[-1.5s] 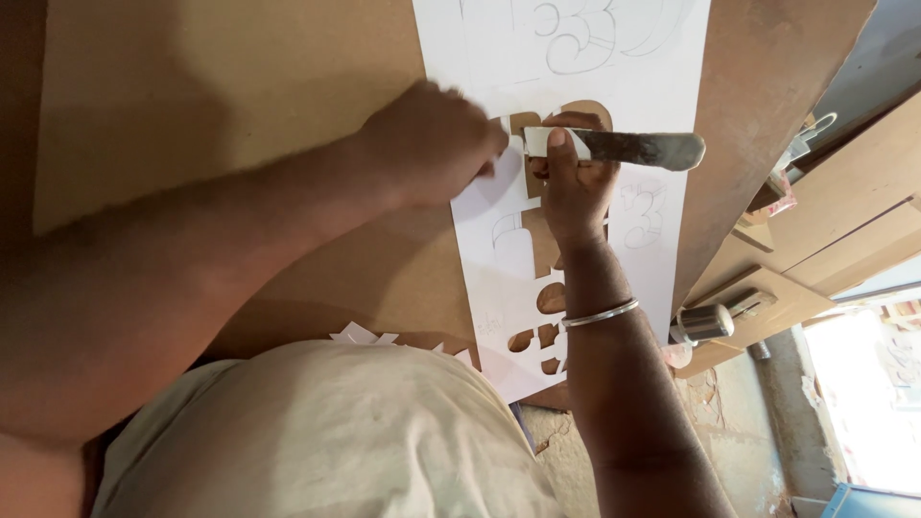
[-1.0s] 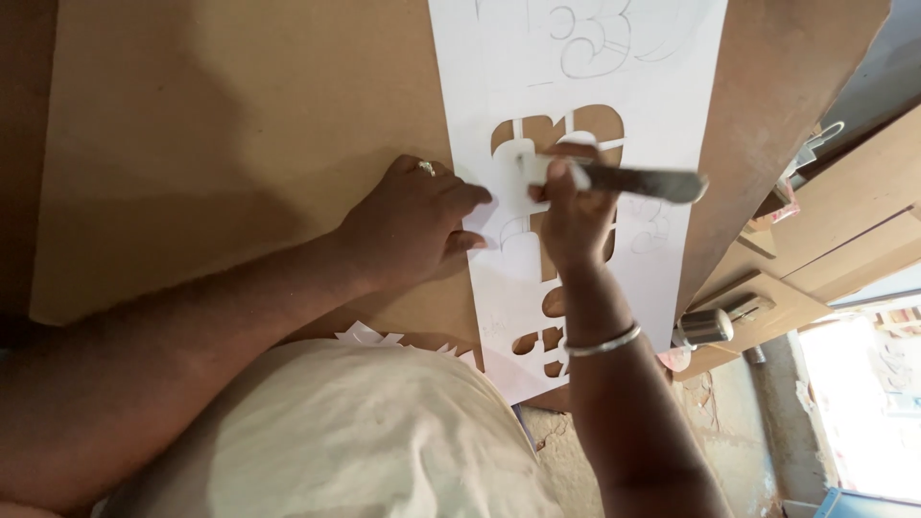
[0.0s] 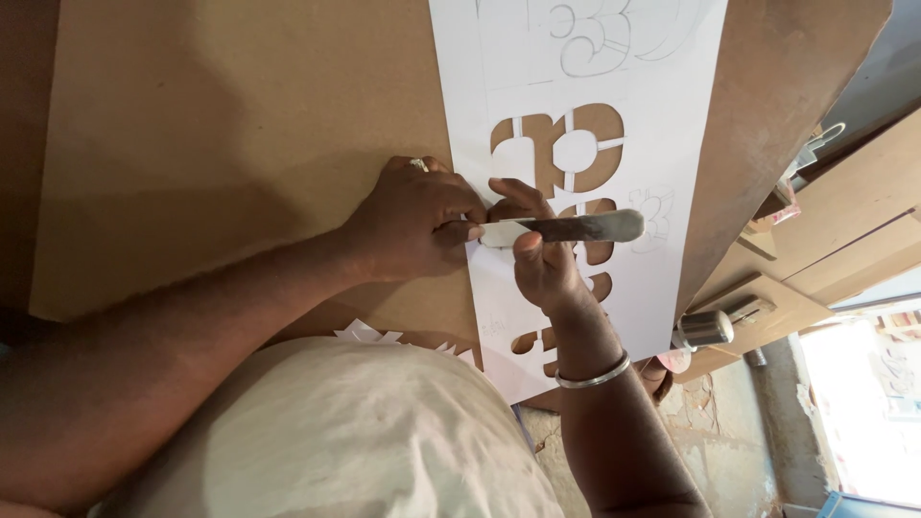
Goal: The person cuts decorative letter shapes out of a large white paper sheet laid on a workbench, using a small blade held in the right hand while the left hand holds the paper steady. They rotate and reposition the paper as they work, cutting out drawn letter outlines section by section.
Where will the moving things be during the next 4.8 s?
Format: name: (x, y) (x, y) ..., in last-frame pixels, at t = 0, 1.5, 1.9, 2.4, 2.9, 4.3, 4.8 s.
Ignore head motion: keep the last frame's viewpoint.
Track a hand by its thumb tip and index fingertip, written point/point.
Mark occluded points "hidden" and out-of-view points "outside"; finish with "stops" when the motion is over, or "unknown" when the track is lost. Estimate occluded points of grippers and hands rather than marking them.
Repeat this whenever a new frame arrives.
flat steel blade with white tape grip: (561, 229) (557, 221) (549, 272) (630, 218) (606, 189) (592, 196) (588, 201)
left hand: (473, 237)/(473, 232) (492, 216)/(476, 222) (459, 184)/(474, 124) (494, 222)/(500, 178) (501, 204)/(498, 169) stops
right hand: (536, 245)/(503, 184) (502, 220)/(506, 203) (509, 238)/(518, 224) (587, 187)/(586, 177) (561, 164)/(555, 162) (549, 167)/(544, 166) (545, 175)/(540, 172)

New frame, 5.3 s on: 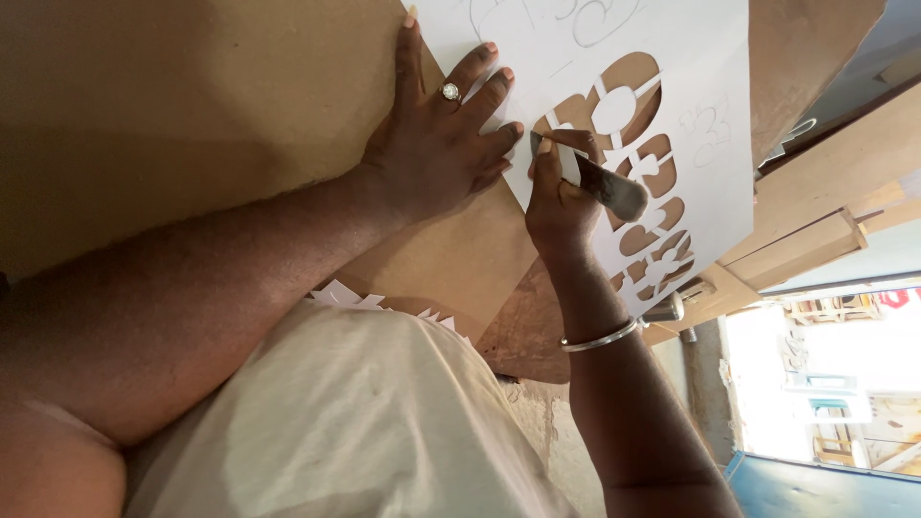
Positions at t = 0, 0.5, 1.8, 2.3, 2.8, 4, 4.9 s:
flat steel blade with white tape grip: (589, 174) (591, 176) (591, 190) (590, 187) (612, 176) (619, 185) (703, 350)
right hand: (547, 143)/(543, 144) (548, 149)/(544, 146) (549, 161)/(546, 159) (554, 171)/(549, 161) (560, 158)/(558, 154) (568, 167)/(567, 159) (691, 325)/(669, 310)

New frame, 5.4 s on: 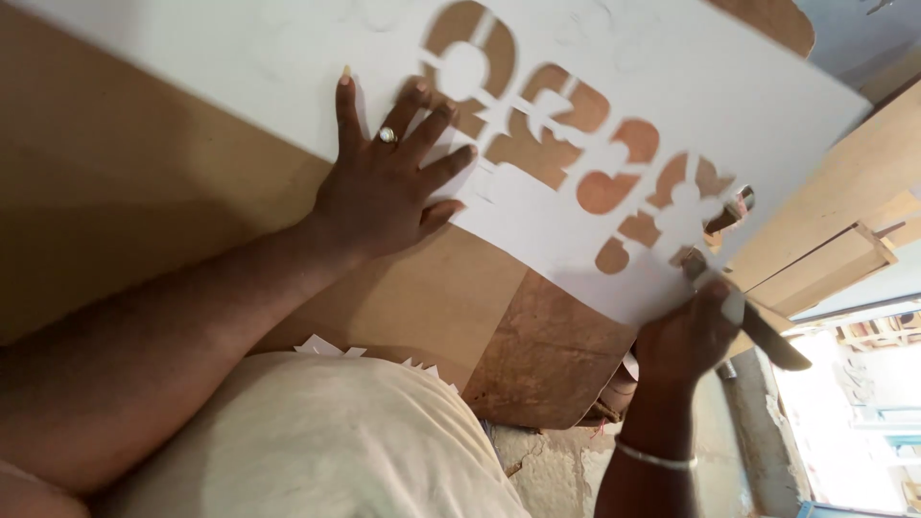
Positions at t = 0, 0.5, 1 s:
large white paper stencil sheet: (410, 46) (377, 32) (372, 31)
flat steel blade with white tape grip: (747, 318) (587, 202) (536, 156)
left hand: (458, 212)/(466, 149) (448, 196)/(461, 117) (444, 200)/(454, 114)
right hand: (723, 289)/(709, 275) (549, 183)/(545, 176) (483, 144)/(478, 152)

